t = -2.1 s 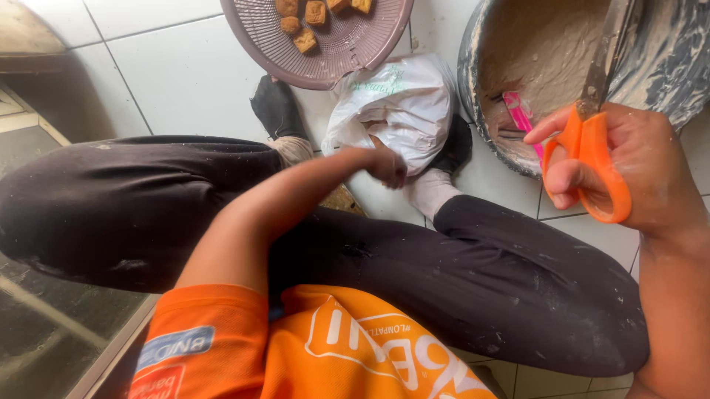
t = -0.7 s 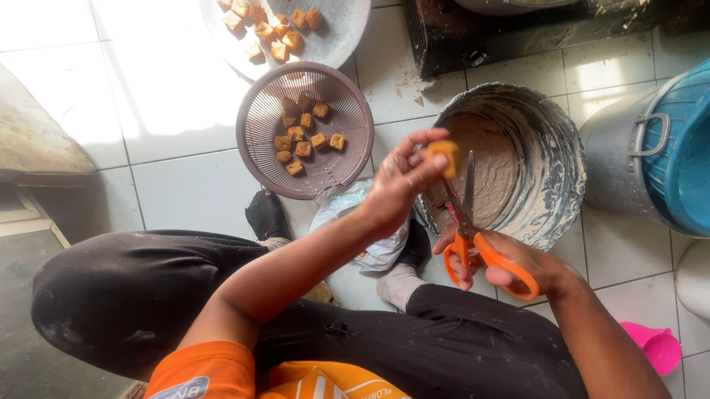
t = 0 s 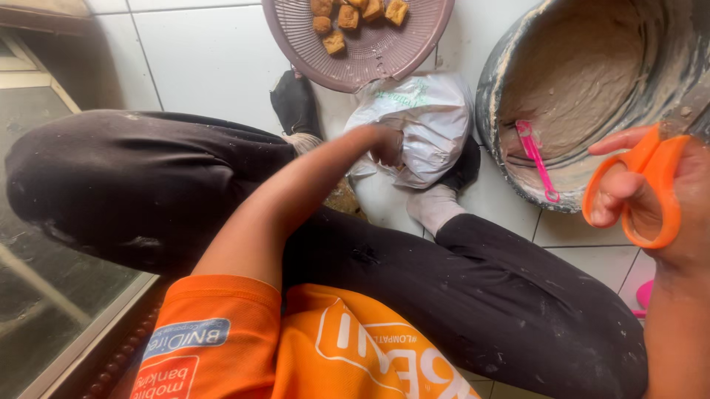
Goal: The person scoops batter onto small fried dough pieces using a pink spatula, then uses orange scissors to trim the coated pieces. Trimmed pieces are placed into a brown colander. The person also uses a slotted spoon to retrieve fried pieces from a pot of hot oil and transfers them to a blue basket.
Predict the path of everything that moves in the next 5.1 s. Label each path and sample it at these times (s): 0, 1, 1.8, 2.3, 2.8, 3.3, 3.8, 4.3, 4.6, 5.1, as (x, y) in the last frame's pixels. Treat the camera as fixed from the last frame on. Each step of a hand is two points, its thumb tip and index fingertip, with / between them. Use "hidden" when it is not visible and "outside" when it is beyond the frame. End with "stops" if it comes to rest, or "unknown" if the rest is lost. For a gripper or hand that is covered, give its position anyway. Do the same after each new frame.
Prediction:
orange-handled scissors: (669, 135) (597, 190) (589, 187) (602, 177) (657, 259) (500, 205) stops
pink spatula: (536, 158) (536, 158) (536, 158) (536, 158) (536, 158) (536, 158) (563, 144) (553, 175) (572, 187) hidden
fried tofu cube: hidden (542, 41) outside hidden hidden hidden hidden hidden hidden hidden
left hand: (395, 171)/(390, 170) (531, 56)/(559, 4) (472, 11)/outside (400, 157)/(397, 155) (395, 107)/(411, 110) (326, 34)/(321, 13) (320, 42)/(312, 26) (347, 26)/(335, 8) (346, 58)/(335, 47) (386, 178)/(393, 151)
right hand: (616, 175)/(611, 163) (580, 217)/(537, 184) (557, 212)/(537, 184) (555, 224)/(542, 184) (637, 241)/(646, 231) (577, 259)/(573, 257) (539, 163)/(540, 153) (524, 175)/(523, 169) (542, 183)/(540, 165) outside

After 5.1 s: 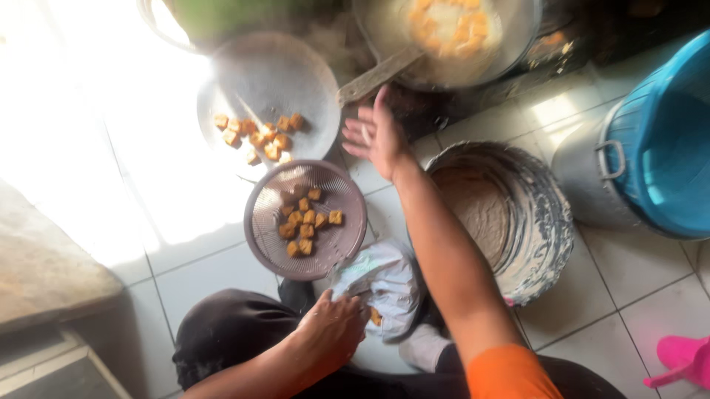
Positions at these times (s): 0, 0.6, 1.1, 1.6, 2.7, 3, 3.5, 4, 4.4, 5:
wire skimmer with wooden handle: (388, 69) (435, 62) (432, 68) (412, 79) (456, 80) (462, 84) (465, 79) (502, 71) (545, 78) (560, 163)
batch of fried tofu cubes: (448, 24) (450, 6) outside outside outside (439, 10) (412, 30) stops
left hand: (361, 340)/(360, 317) (338, 355)/(343, 332) (343, 355)/(344, 335) (344, 358)/(344, 337) (345, 356)/(343, 342) (351, 357)/(356, 340) (349, 352)/(353, 336) (347, 354)/(351, 334) (343, 358)/(349, 338) (323, 351)/(330, 323)
right hand: (387, 95)/(360, 114) (416, 105)/(420, 109) (407, 156)/(414, 145) (392, 176)/(402, 168) (439, 166)/(449, 157) (466, 161)/(478, 144) (473, 162)/(481, 155) (489, 148)/(503, 135) (506, 156)/(516, 152) (542, 208)/(542, 206)

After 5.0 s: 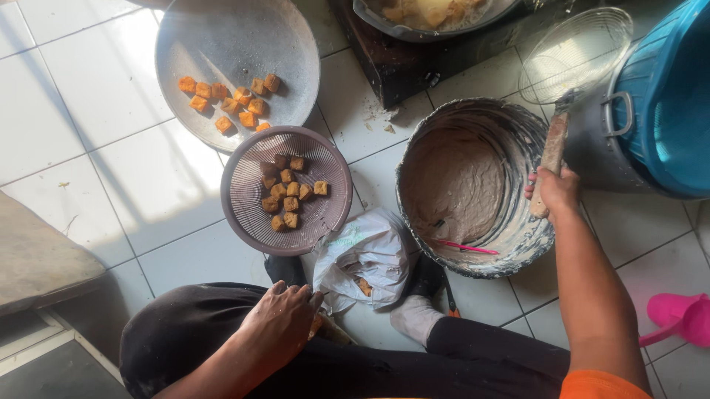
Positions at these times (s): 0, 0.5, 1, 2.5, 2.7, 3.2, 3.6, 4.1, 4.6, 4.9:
wire skimmer with wooden handle: (561, 116) (560, 144) (526, 129) outside outside outside outside outside hidden hidden
batch of fried tofu cubes: (427, 11) (427, 11) (427, 11) (427, 11) outside outside outside outside outside outside
fried tofu cube: (314, 324) (306, 322) (314, 324) hidden hidden hidden hidden hidden hidden (300, 275)
left hand: (307, 325)/(315, 296) (294, 320)/(312, 287) (301, 320)/(313, 291) (343, 278)/(339, 261) (345, 275)/(340, 260) (350, 274)/(342, 265) (356, 268)/(345, 262) (350, 267)/(331, 266) (315, 267)/(306, 261) (295, 273)/(288, 268)
right hand: (540, 167)/(539, 165) (559, 192)/(582, 181) (545, 200)/(543, 197) (502, 58)/(484, 66) (489, 75)/(484, 79) (501, 93)/(488, 95) (451, 93)/(451, 95) (498, 131)/(494, 125) (597, 195)/(571, 172) (708, 305)/(705, 275)

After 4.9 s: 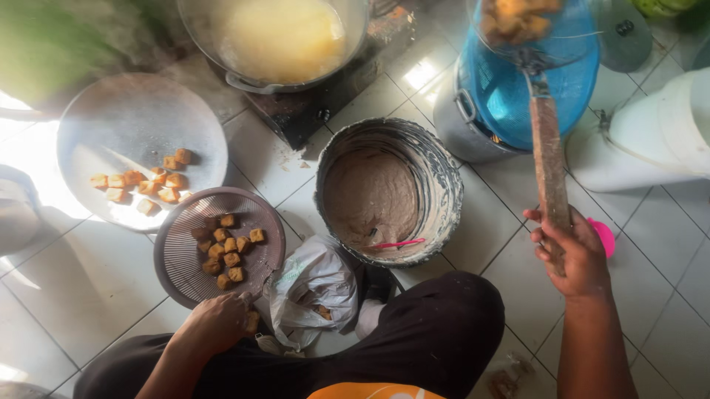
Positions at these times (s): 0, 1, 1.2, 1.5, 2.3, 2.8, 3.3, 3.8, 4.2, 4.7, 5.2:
pink spatula: (395, 244) (395, 244) (395, 244) (395, 244) (382, 249) (394, 208) (394, 163) (386, 190) (396, 203) (442, 175) (462, 194)
wire skimmer with wooden handle: (543, 111) (593, 174) (581, 162) (510, 146) (490, 141) stops
batch of fried tofu cubes: (517, 18) (494, 111) stops
fried tofu cube: (251, 321) (249, 332) (245, 332) (256, 299) (236, 284) (304, 217) (369, 190) (371, 179) (362, 190) (311, 168) hidden
left hand: (245, 321)/(238, 319) (241, 319)/(241, 318) (242, 317)/(241, 315) (252, 293)/(254, 283) (250, 293)/(239, 291) (310, 211)/(300, 210) (364, 181)/(368, 182) (354, 188)/(362, 176) (373, 202)/(359, 180) (320, 159)/(308, 160) (236, 162)/(231, 170)
right hand: (549, 225)/(544, 204) (529, 248)/(547, 233) (523, 235)/(534, 226) (509, 183)/(504, 180) (403, 251)/(398, 251) (409, 227)/(407, 232) (406, 185)/(396, 195) (413, 197)/(409, 190) (423, 205)/(426, 193) (455, 190)/(434, 200) (482, 201)/(473, 217)

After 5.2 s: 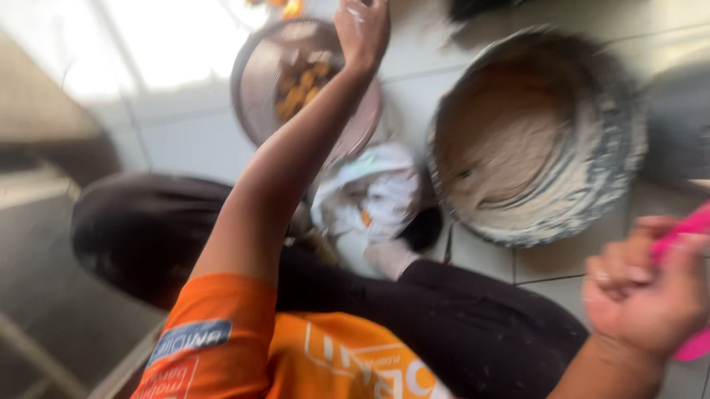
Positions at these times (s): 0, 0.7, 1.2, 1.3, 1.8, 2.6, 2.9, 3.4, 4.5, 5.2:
pink spatula: (682, 233) (585, 160) (460, 200) (478, 192) (592, 217) (626, 245) (574, 242) (648, 204) (490, 192) (669, 249)
fried tofu cube: hidden hidden (378, 100) (404, 108) (522, 172) (559, 172) (528, 179) (500, 26) hidden hidden
fried tofu cube: hidden hidden (310, 142) (310, 142) (310, 142) (310, 142) (310, 142) (310, 142) (299, 119) (584, 269)
left hand: outside (312, 127)/(302, 109) (385, 93)/(380, 93) (416, 101)/(407, 102) (533, 160)/(527, 156) (542, 180)/(549, 146) (517, 177)/(534, 146) (512, 26)/(503, 34) (318, 115)/(308, 111) (533, 235)/(548, 213)
right hand: (676, 250)/(640, 258) (565, 189)/(552, 177) (473, 211)/(467, 205) (488, 211)/(477, 207) (560, 236)/(531, 216) (603, 244)/(620, 229) (564, 249)/(572, 228) (598, 237)/(578, 216) (493, 219)/(485, 215) (545, 236)/(547, 230)

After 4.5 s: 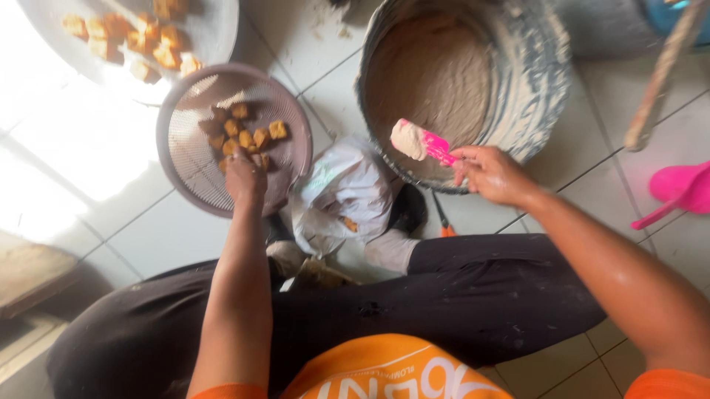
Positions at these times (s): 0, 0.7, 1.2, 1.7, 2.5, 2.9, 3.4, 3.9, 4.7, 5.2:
pink spatula: (433, 146) (553, 111) (559, 114) (512, 121) (464, 142) (531, 93) (495, 107) (416, 156) (544, 111) (568, 114)
fried tofu cube: (229, 165) (515, 190) (504, 183) (498, 149) (454, 148) (382, 74) hidden hidden hidden hidden
fried tofu cube: (262, 162) (262, 162) (262, 162) (262, 162) (262, 162) (262, 162) (271, 167) (278, 171) (507, 145) (508, 174)
left hand: (258, 150)/(248, 150) (483, 170)/(486, 144) (482, 147)/(482, 147) (471, 121)/(484, 101) (440, 118)/(447, 55) (392, 46)/(380, 36) (277, 5)/outside (282, 174)/(265, 166) (465, 153)/(475, 146) (496, 182)/(480, 167)
right hand: (457, 168)/(450, 167) (498, 164)/(500, 157) (509, 167)/(506, 161) (529, 162)/(506, 133) (503, 166)/(506, 137) (536, 146)/(513, 131) (510, 144)/(493, 135) (436, 167)/(432, 166) (492, 160)/(498, 153) (513, 162)/(516, 149)

